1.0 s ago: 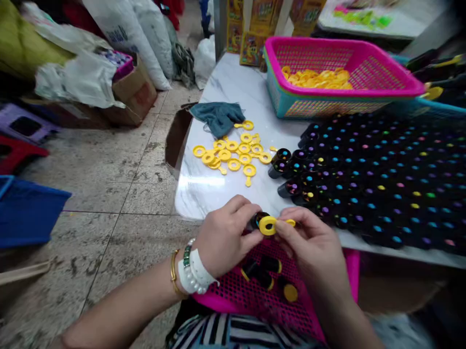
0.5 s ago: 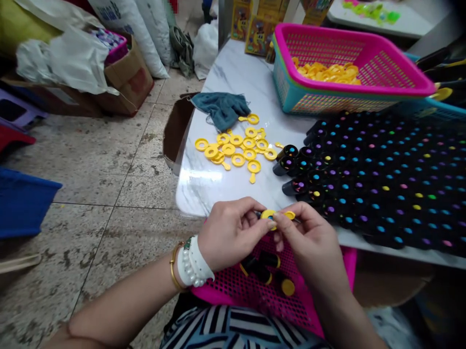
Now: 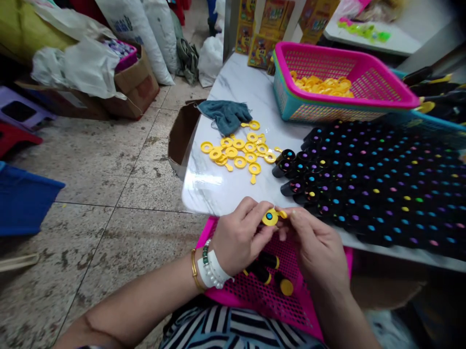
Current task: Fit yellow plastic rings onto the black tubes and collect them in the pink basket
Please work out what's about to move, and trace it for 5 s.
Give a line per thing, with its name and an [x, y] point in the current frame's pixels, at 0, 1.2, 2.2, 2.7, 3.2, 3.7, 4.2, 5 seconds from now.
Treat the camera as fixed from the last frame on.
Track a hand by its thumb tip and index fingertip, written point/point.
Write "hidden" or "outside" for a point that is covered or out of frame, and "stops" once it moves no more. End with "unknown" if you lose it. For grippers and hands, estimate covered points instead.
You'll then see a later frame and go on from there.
yellow plastic ring: [271, 217] [267, 260] hidden hidden hidden hidden hidden hidden
black plastic tube: [289, 190] [289, 190] [272, 200] [264, 205] [259, 209] [261, 206] [255, 216] [251, 238]
yellow plastic ring: [255, 170] [255, 170] [269, 249] [275, 212] [269, 208] [271, 205] [263, 216] [253, 236]
left hand: [272, 228]/[275, 209] [263, 276]/[273, 239] [303, 200]/[288, 183] [263, 215]/[265, 202] [264, 215]/[265, 207] [269, 208]/[266, 209] [267, 227]/[268, 207] [261, 244]/[257, 228]
right hand: [289, 214]/[279, 223] [258, 262]/[253, 253] [275, 249]/[265, 240] [283, 210]/[282, 211] [274, 199]/[277, 208] [272, 199]/[278, 206] [273, 214]/[273, 223] [260, 229]/[271, 235]

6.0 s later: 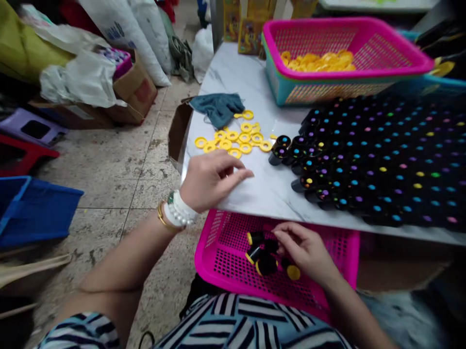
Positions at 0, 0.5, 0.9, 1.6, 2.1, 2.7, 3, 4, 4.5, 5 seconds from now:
black plastic tube: [301, 184] [301, 184] [301, 184] [301, 184] [301, 184] [289, 201] [274, 207] [265, 203] [267, 205] [273, 204]
yellow plastic ring: hidden hidden [282, 215] [278, 202] [309, 233] [305, 239] [297, 219] [274, 201] stops
left hand: [250, 173]/[241, 172] [257, 197]/[255, 188] [274, 224]/[282, 216] [268, 198]/[262, 164] [324, 232]/[340, 194] [291, 207]/[295, 195] [277, 212]/[280, 199] [275, 210]/[271, 198] [273, 209]/[267, 205] [277, 211]/[268, 201]
right hand: [275, 232]/[273, 236] [283, 243]/[278, 248] [304, 230]/[301, 226] [291, 215]/[288, 213] [300, 239]/[295, 242] [309, 247]/[296, 242] [299, 223]/[298, 207] [280, 196]/[279, 198] [277, 195]/[281, 201] [280, 197]/[286, 202]

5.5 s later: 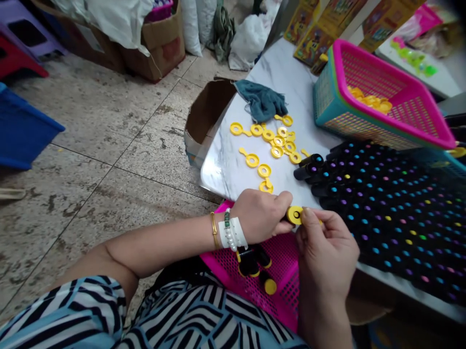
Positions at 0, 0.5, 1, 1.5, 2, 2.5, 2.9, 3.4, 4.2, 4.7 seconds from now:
shallow pink plastic basket: [262, 267] [262, 267] [262, 267] [262, 267] [262, 267] [262, 267] [264, 274] [260, 269] [270, 279] [267, 277]
black plastic tube: [288, 215] [287, 213] [288, 209] [288, 225] [284, 214] [278, 213] [277, 278] hidden hidden hidden
yellow plastic ring: [296, 214] [297, 216] [297, 213] [295, 226] [293, 215] [288, 212] [282, 272] hidden hidden hidden
left hand: [295, 224]/[281, 209] [302, 217]/[296, 210] [297, 226]/[297, 209] [295, 236]/[294, 219] [291, 224]/[289, 212] [289, 222]/[283, 210] [231, 237]/[246, 217] [212, 254]/[221, 223] [223, 279]/[194, 296] [298, 262]/[264, 245]
right hand: [305, 212]/[306, 217] [304, 210]/[303, 214] [312, 216]/[301, 213] [319, 230]/[305, 217] [295, 208]/[296, 207] [293, 209]/[290, 205] [288, 281]/[277, 256] [348, 292]/[357, 275] [363, 282]/[349, 266] [339, 282]/[334, 263]

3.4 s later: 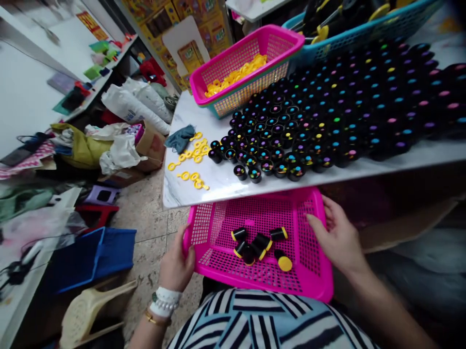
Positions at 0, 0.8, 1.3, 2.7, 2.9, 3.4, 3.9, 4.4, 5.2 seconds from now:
shallow pink plastic basket: [256, 242] [267, 245] [257, 246] [238, 242] stops
black plastic tube: [240, 172] [240, 172] [240, 172] [197, 198] [205, 188] [203, 185] [205, 197] stops
yellow plastic ring: [199, 184] [199, 184] [199, 184] [208, 186] [210, 186] [218, 185] [220, 206] [215, 177] [210, 193]
left hand: [190, 247]/[187, 226] [201, 258]/[190, 276] [216, 219]/[204, 222] [199, 201]/[198, 193] [208, 195]/[206, 186] [208, 190]/[202, 180] [210, 203]/[208, 192] stops
right hand: [310, 215]/[319, 195] [312, 198]/[311, 192] [305, 211]/[309, 198] [211, 185]/[210, 182] [215, 180]/[214, 178] [218, 185]/[219, 186] [217, 196]/[218, 197] [212, 175]/[215, 175] [201, 187]/[211, 189]

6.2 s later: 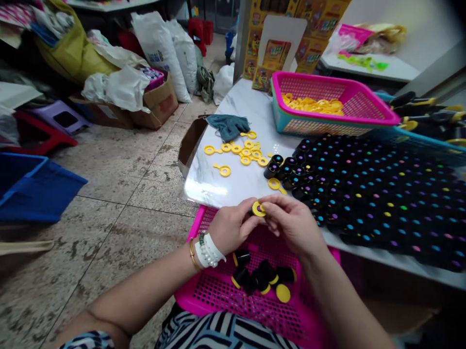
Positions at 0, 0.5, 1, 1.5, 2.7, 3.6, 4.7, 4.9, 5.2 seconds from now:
black plastic tube: [252, 210] [269, 260] [268, 275] hidden hidden hidden hidden hidden hidden
yellow plastic ring: [259, 208] [273, 258] hidden hidden hidden hidden hidden hidden hidden
black plastic tube: [314, 216] [314, 216] [314, 216] [314, 216] [271, 210] [273, 207] [269, 213] [272, 210] [264, 249]
yellow plastic ring: [275, 183] [275, 183] [272, 202] [308, 243] [279, 207] [281, 208] [277, 211] [279, 206] [272, 246]
left hand: [262, 217]/[263, 202] [279, 275]/[274, 246] [272, 205]/[268, 206] [316, 233]/[304, 218] [279, 216]/[274, 206] [279, 200]/[280, 203] [274, 218]/[272, 215] [275, 216]/[267, 207] [260, 241]/[268, 223]
right hand: [265, 202]/[262, 204] [276, 252]/[274, 248] [308, 262]/[308, 247] [306, 250]/[293, 238] [286, 204]/[284, 201] [283, 199]/[288, 204] [276, 210]/[274, 204] [275, 207]/[276, 207] [268, 250]/[270, 244]

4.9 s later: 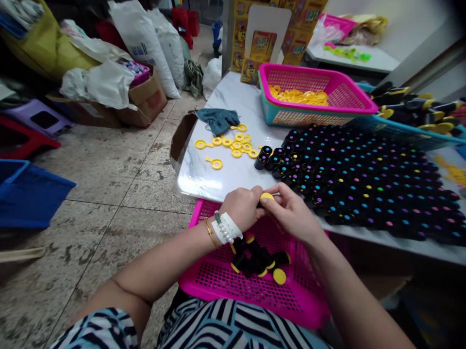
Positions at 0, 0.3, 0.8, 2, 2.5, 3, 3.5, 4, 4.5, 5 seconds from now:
black plastic tube: [261, 203] [256, 240] hidden hidden hidden hidden hidden hidden hidden hidden
yellow plastic ring: [267, 198] [262, 234] hidden hidden hidden hidden hidden hidden hidden hidden
black plastic tube: [261, 162] [261, 162] [261, 162] [254, 197] [254, 199] [257, 192] [253, 199] [252, 205] [266, 260] hidden
yellow plastic ring: [216, 164] [216, 164] [253, 203] [262, 195] [261, 197] [262, 188] [259, 196] [260, 203] [277, 259] hidden
left hand: [263, 208]/[256, 201] [251, 231]/[257, 215] [253, 204]/[251, 207] [260, 202]/[262, 193] [260, 202]/[260, 197] [262, 198]/[260, 197] [263, 203]/[262, 191] [259, 211]/[254, 207] [282, 269]/[265, 252] [256, 164]/[262, 148]
right hand: [262, 199]/[264, 199] [258, 238]/[260, 232] [280, 241]/[278, 222] [264, 188]/[261, 190] [260, 185]/[262, 194] [260, 186]/[262, 187] [262, 186]/[261, 192] [258, 203]/[257, 202] [280, 263]/[269, 252] unknown

